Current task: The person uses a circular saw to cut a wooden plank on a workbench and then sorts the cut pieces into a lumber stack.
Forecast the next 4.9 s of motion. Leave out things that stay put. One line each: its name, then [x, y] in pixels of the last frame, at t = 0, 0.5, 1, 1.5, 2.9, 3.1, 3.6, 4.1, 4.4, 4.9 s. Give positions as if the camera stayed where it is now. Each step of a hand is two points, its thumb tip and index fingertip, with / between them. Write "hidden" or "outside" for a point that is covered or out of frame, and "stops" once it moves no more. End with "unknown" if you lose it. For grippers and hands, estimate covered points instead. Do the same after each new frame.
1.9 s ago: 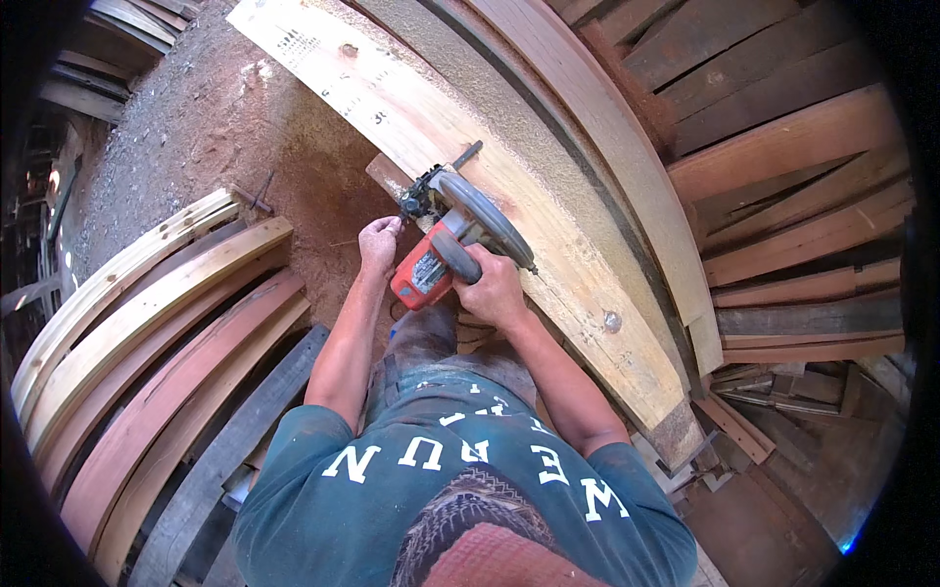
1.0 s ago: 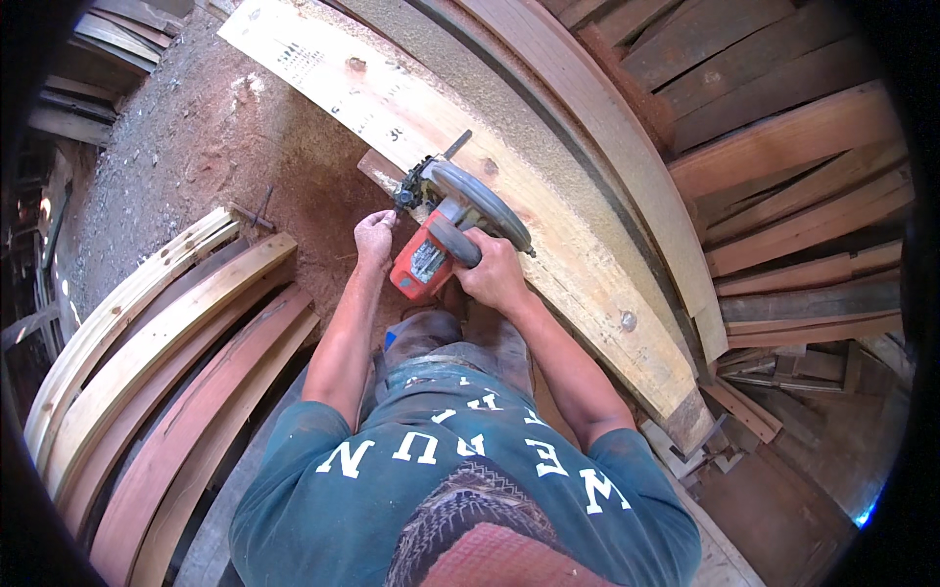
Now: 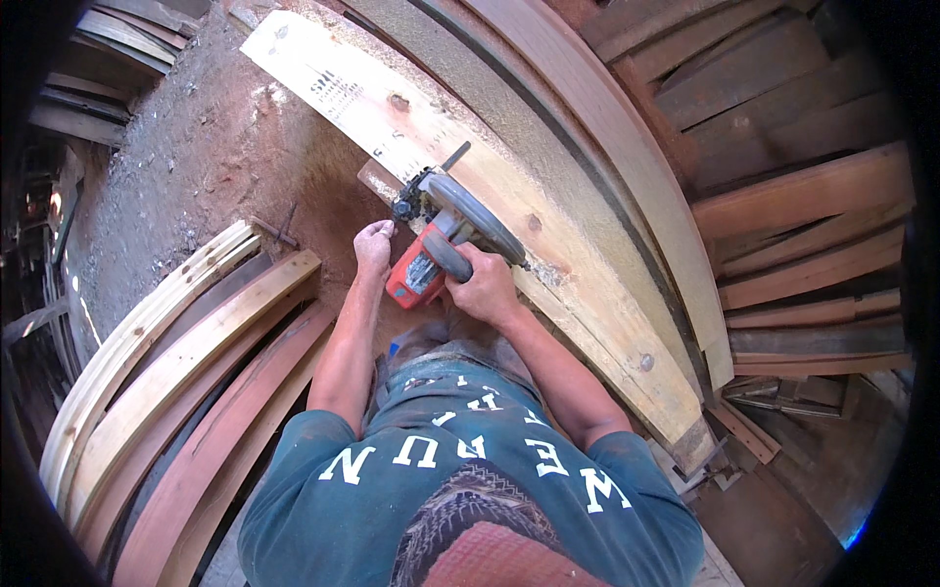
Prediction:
red circular saw: [442, 238] [438, 236] [433, 236] [436, 240] [426, 234] [426, 233] [422, 229] [415, 227] [406, 222] [410, 233]
left hand: [390, 220]/[393, 219] [387, 223]/[391, 223] [383, 221]/[387, 221] [385, 226]/[388, 225] [375, 220]/[379, 220] [374, 219]/[379, 219] [372, 214]/[376, 214] [365, 213]/[369, 213] [356, 212]/[360, 212] [362, 222]/[365, 221]
right hand: [448, 273]/[449, 253] [443, 275]/[445, 257] [436, 275]/[439, 256] [440, 278]/[442, 262] [429, 272]/[431, 256] [428, 271]/[431, 256] [425, 266]/[427, 249] [415, 264]/[417, 246] [404, 262]/[407, 244] [411, 271]/[414, 253]

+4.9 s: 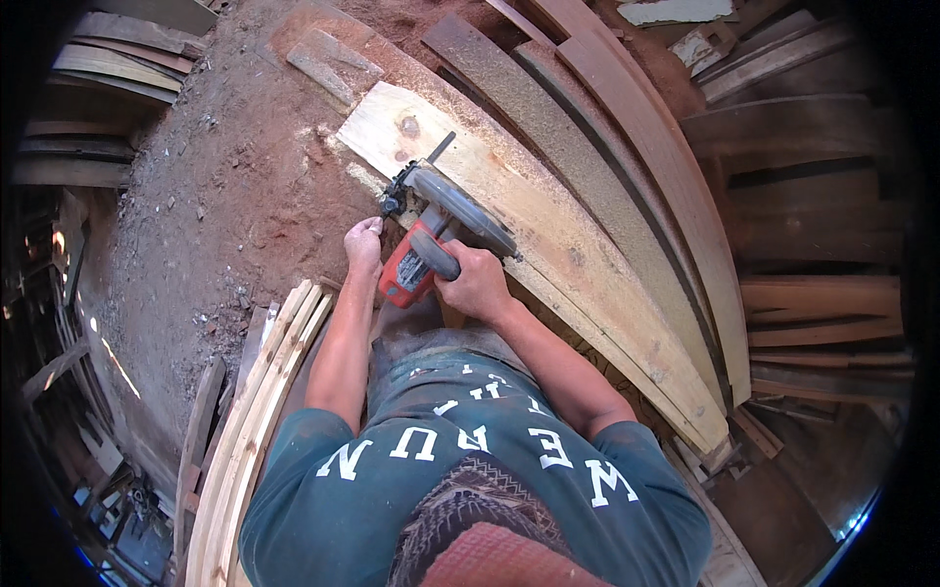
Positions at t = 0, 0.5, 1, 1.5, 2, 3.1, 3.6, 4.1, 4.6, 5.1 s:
red circular saw: [432, 229] [426, 223] [426, 221] [416, 220] [398, 215] [363, 180] [432, 115] [693, 130] [770, 188] [766, 173]
narrow pale wood strip: hidden hidden hidden hidden hidden [538, 275] [538, 275] [579, 248] [449, 220] [388, 223]
left hand: [380, 217]/[383, 216] [372, 212]/[376, 211] [371, 209]/[374, 208] [361, 208]/[365, 207] [345, 202]/[350, 201] [312, 176]/[319, 175] [477, 268]/[471, 258] [484, 203]/[486, 203] [222, 229]/[242, 211] [117, 270]/[132, 258]
right hand: [439, 270]/[441, 253] [431, 266]/[433, 247] [428, 265]/[431, 245] [416, 262]/[418, 243] [396, 255]/[399, 236] [359, 213]/[361, 193] [453, 147]/[457, 117] [717, 155]/[726, 144] [790, 228]/[802, 214] [783, 203]/[797, 189]

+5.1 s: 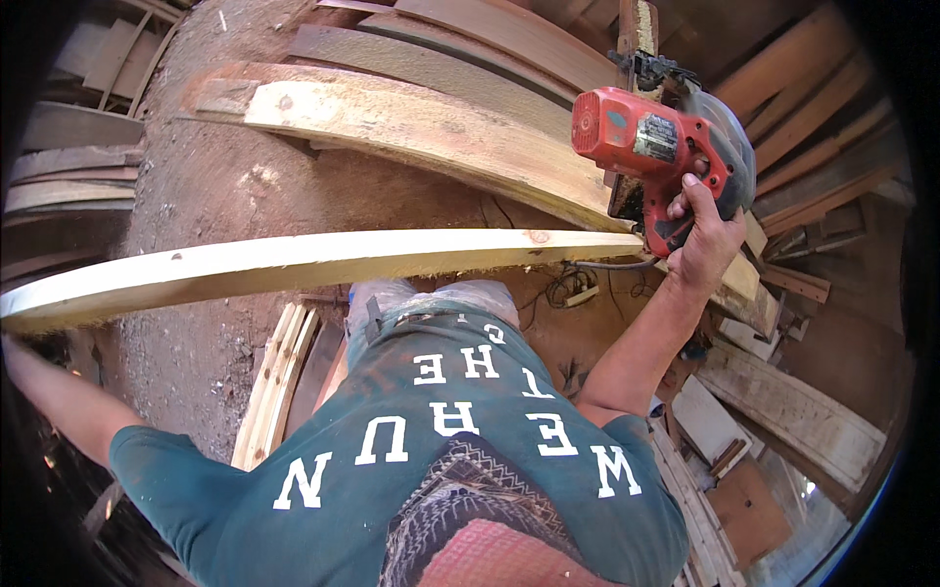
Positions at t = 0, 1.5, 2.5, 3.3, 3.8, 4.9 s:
red circular saw: [668, 150] [623, 109] [623, 147] [689, 338] [707, 376] [771, 350]
wide pale wooden plank: [492, 150] [492, 150] [492, 150] [492, 150] [492, 150] [683, 231]
narrow pale wood strip: [308, 258] [154, 391] [142, 411] hidden hidden hidden
left hand: [59, 301]/[72, 290] [88, 494]/[101, 479] [74, 479]/[89, 491] [520, 197]/[527, 172] [682, 208]/[677, 200] [726, 238]/[713, 219]
right hand: [690, 175]/[705, 160] [653, 122]/[655, 109] [646, 170]/[646, 147] [681, 367]/[686, 352] [704, 388]/[705, 387] [773, 369]/[773, 358]

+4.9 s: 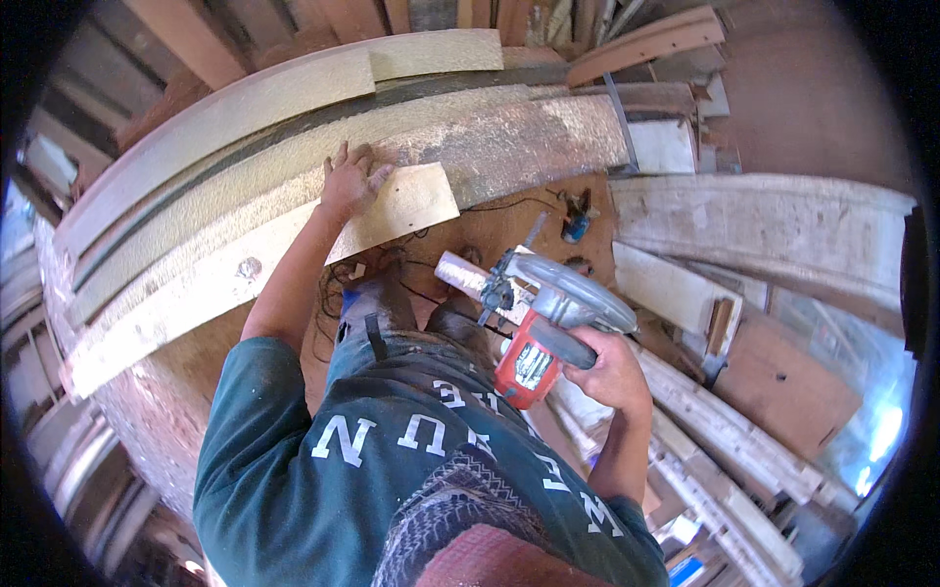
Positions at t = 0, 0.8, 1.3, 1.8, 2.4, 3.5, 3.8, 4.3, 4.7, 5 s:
red circular saw: [551, 326] [537, 226] [535, 216] [552, 213] [531, 228] [493, 238] [471, 243] [447, 235] [433, 238] [422, 243]
wide pale wooden plank: [250, 271] [260, 259] [265, 251] [282, 244] [269, 274] [280, 281] [279, 295] stops
left hand: [391, 170]/[371, 155] [348, 252]/[342, 258] [315, 230]/[324, 224] [323, 234]/[330, 224] [303, 258]/[313, 252] [314, 251]/[330, 251] [318, 266]/[326, 272] [409, 270]/[413, 272] [393, 272]/[400, 275] [381, 278]/[390, 282]
right hand: [564, 368]/[563, 341] [582, 233]/[557, 214] [574, 220]/[557, 204] [590, 219]/[574, 204] [566, 242]/[551, 226] [526, 253]/[510, 237] [504, 255]/[491, 242] [487, 257]/[471, 244] [468, 262]/[453, 250] [455, 269]/[437, 254]

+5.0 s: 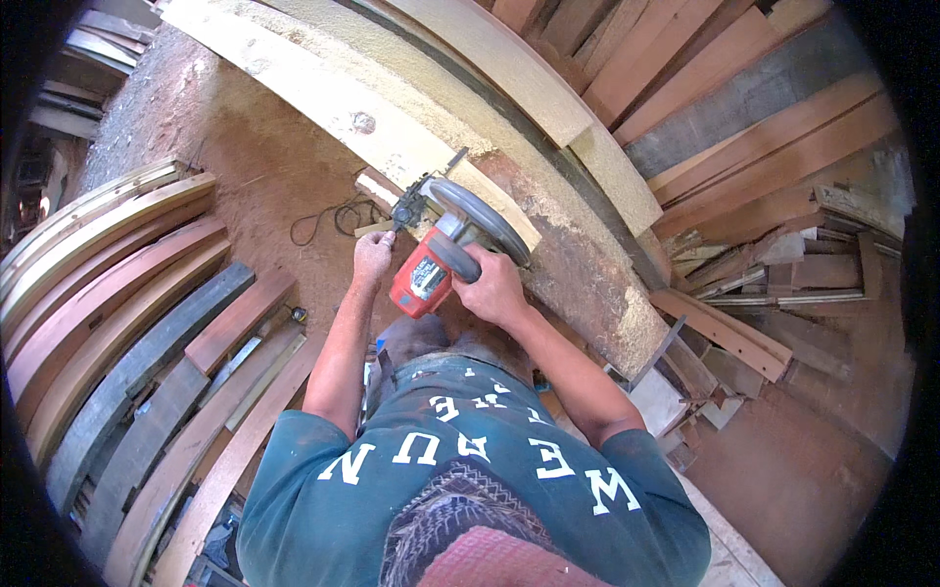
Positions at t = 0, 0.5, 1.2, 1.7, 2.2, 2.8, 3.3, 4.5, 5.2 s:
red circular saw: [448, 242] [445, 242] [430, 231] [429, 220] [440, 213] [401, 199] [378, 188] [321, 142] [312, 128]
wide pale wooden plank: [363, 122] [363, 122] [363, 122] [363, 122] [363, 122] [363, 122] [363, 122] [363, 122] [272, 55]
left hand: [392, 231]/[391, 242] [389, 229]/[392, 237] [374, 219]/[378, 225] [372, 211]/[377, 217] [382, 203]/[385, 209] [351, 194]/[357, 200] [334, 184]/[338, 190] [290, 147]/[297, 154] [274, 69]/[274, 85]
right hand: [454, 276]/[455, 254] [452, 272]/[455, 254] [438, 262]/[438, 243] [441, 253]/[441, 235] [454, 241]/[455, 222] [404, 219]/[408, 206] [369, 207]/[375, 189] [305, 153]/[311, 136] [319, 160]/[322, 144]

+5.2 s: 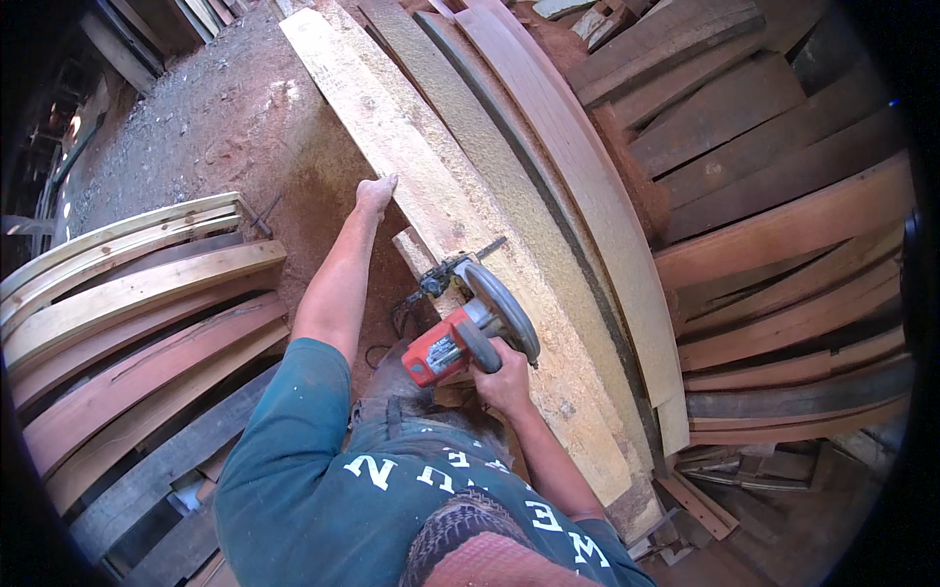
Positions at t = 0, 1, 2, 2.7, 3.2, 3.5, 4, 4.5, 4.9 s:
red circular saw: [467, 320] [447, 316] [417, 267] [377, 218] [360, 193] [350, 178] [338, 163] [323, 143] [312, 130]
wide pale wooden plank: [470, 242] [461, 267] stops
left hand: [397, 175]/[386, 188] [389, 287]/[386, 298] [365, 247]/[368, 254] [339, 204]/[343, 209] [325, 189]/[329, 194] [317, 176]/[321, 181] [306, 165]/[311, 169] [296, 146]/[301, 150] [288, 135]/[292, 139]
right hand: [472, 362]/[475, 344] [453, 355]/[456, 337] [414, 303]/[419, 281] [372, 237]/[377, 218] [350, 211]/[356, 194] [337, 187]/[344, 176] [320, 168]/[328, 155] [304, 146]/[312, 134] [292, 131]/[300, 118]

